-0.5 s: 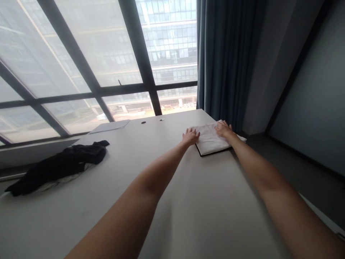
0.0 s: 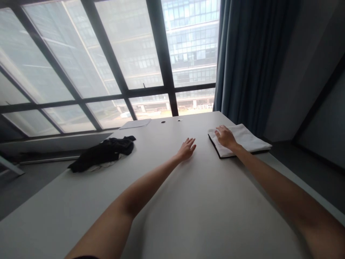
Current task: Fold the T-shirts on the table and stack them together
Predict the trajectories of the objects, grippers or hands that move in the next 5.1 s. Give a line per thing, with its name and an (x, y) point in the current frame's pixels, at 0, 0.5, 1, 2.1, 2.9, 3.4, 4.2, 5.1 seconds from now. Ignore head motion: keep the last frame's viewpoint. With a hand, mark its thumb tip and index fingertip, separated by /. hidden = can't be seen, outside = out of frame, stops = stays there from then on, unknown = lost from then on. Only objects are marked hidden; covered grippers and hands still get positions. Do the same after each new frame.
black Nike T-shirt: (103, 153) (103, 153) (103, 153) (103, 153) (100, 155) (116, 153) (152, 156) (162, 155)
left hand: (195, 145)/(195, 139) (161, 167)/(163, 160) (162, 172)/(165, 164) (159, 166)/(161, 160) (117, 156)/(113, 150) (138, 157)/(137, 145) (158, 172)/(160, 160) (142, 161)/(148, 161)
right hand: (215, 131)/(215, 128) (173, 164)/(173, 159) (170, 167)/(172, 160) (171, 168)/(173, 160) unknown

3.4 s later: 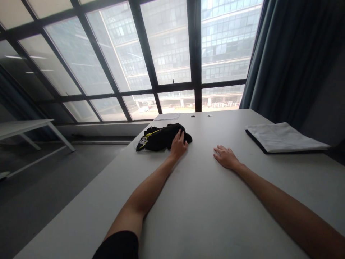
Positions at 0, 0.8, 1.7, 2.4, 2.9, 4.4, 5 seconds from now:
black Nike T-shirt: (168, 137) (198, 142) (205, 143) (206, 145) (208, 146) (205, 167) (210, 166)
left hand: (186, 141)/(185, 131) (204, 156)/(205, 146) (189, 146)/(194, 146) (196, 149)/(201, 143) (212, 153)/(216, 153) (194, 146)/(192, 146) (192, 147)/(187, 149)
right hand: (214, 154)/(214, 149) (216, 151)/(213, 145) (226, 147)/(224, 146) (222, 146)/(221, 144) (219, 146)/(218, 152) (229, 149)/(229, 149) (225, 152)/(223, 146)

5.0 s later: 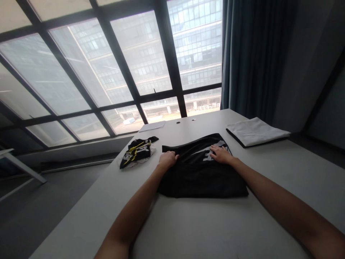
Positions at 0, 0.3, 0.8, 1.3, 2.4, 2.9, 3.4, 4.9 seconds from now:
black Nike T-shirt: (198, 170) (197, 169) (198, 172) (198, 173) (198, 167) (198, 157) (196, 154) (197, 174)
left hand: (178, 155)/(175, 157) (172, 154)/(170, 150) (174, 154)/(173, 155) (176, 154)/(174, 147) (175, 168)/(173, 163) (176, 158)/(176, 156) (168, 155)/(170, 155) (157, 177)/(167, 163)
right hand: (210, 154)/(208, 149) (210, 154)/(208, 148) (211, 150)/(212, 151) (212, 150)/(212, 148) (216, 159)/(216, 156) (220, 150)/(218, 149) (219, 149)/(216, 148) (218, 158)/(214, 150)

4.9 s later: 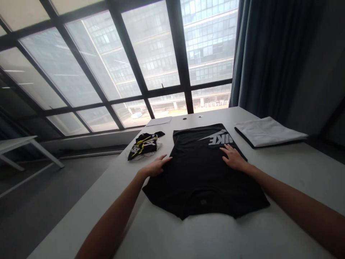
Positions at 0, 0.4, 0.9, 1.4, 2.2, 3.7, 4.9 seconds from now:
left hand: (162, 171)/(172, 158) (156, 158)/(159, 154) (169, 167)/(163, 160) (181, 171)/(182, 162) (172, 153)/(170, 148) (143, 174)/(149, 164) (195, 217)/(207, 199)
right hand: (223, 157)/(220, 148) (235, 156)/(236, 153) (240, 171)/(234, 161) (279, 166)/(270, 163) (234, 163)/(231, 156) (237, 160)/(236, 154) (227, 205)/(211, 183)

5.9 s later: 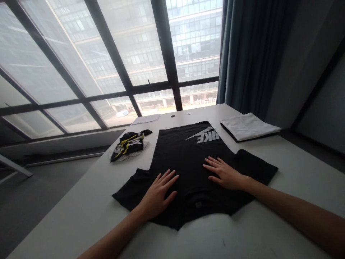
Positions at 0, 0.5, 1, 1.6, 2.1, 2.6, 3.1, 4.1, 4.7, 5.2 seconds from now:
black Nike T-shirt: (190, 166) (191, 166) (191, 166) (191, 166) (191, 166) (191, 166) (191, 166) (191, 168) (191, 171) (191, 173)

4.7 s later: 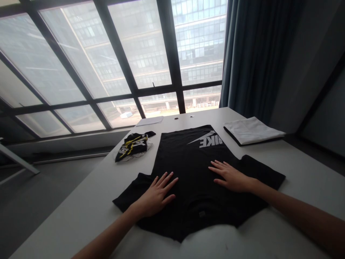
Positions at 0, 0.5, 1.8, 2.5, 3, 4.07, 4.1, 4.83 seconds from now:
black Nike T-shirt: (194, 173) (193, 176) (195, 191) (198, 186) stops
left hand: (174, 197)/(179, 179) (187, 163)/(187, 155) (185, 151)/(185, 144) (187, 130)/(191, 129) (168, 132)/(171, 130) (166, 136)/(170, 134) (163, 137)/(167, 134) (170, 137)/(175, 132)
right hand: (214, 181)/(208, 168) (198, 151)/(190, 162) (197, 138)/(194, 140) (200, 127)/(195, 128) (218, 124)/(213, 123) (206, 128)/(202, 128) (207, 128)/(203, 128) (198, 131)/(193, 132)

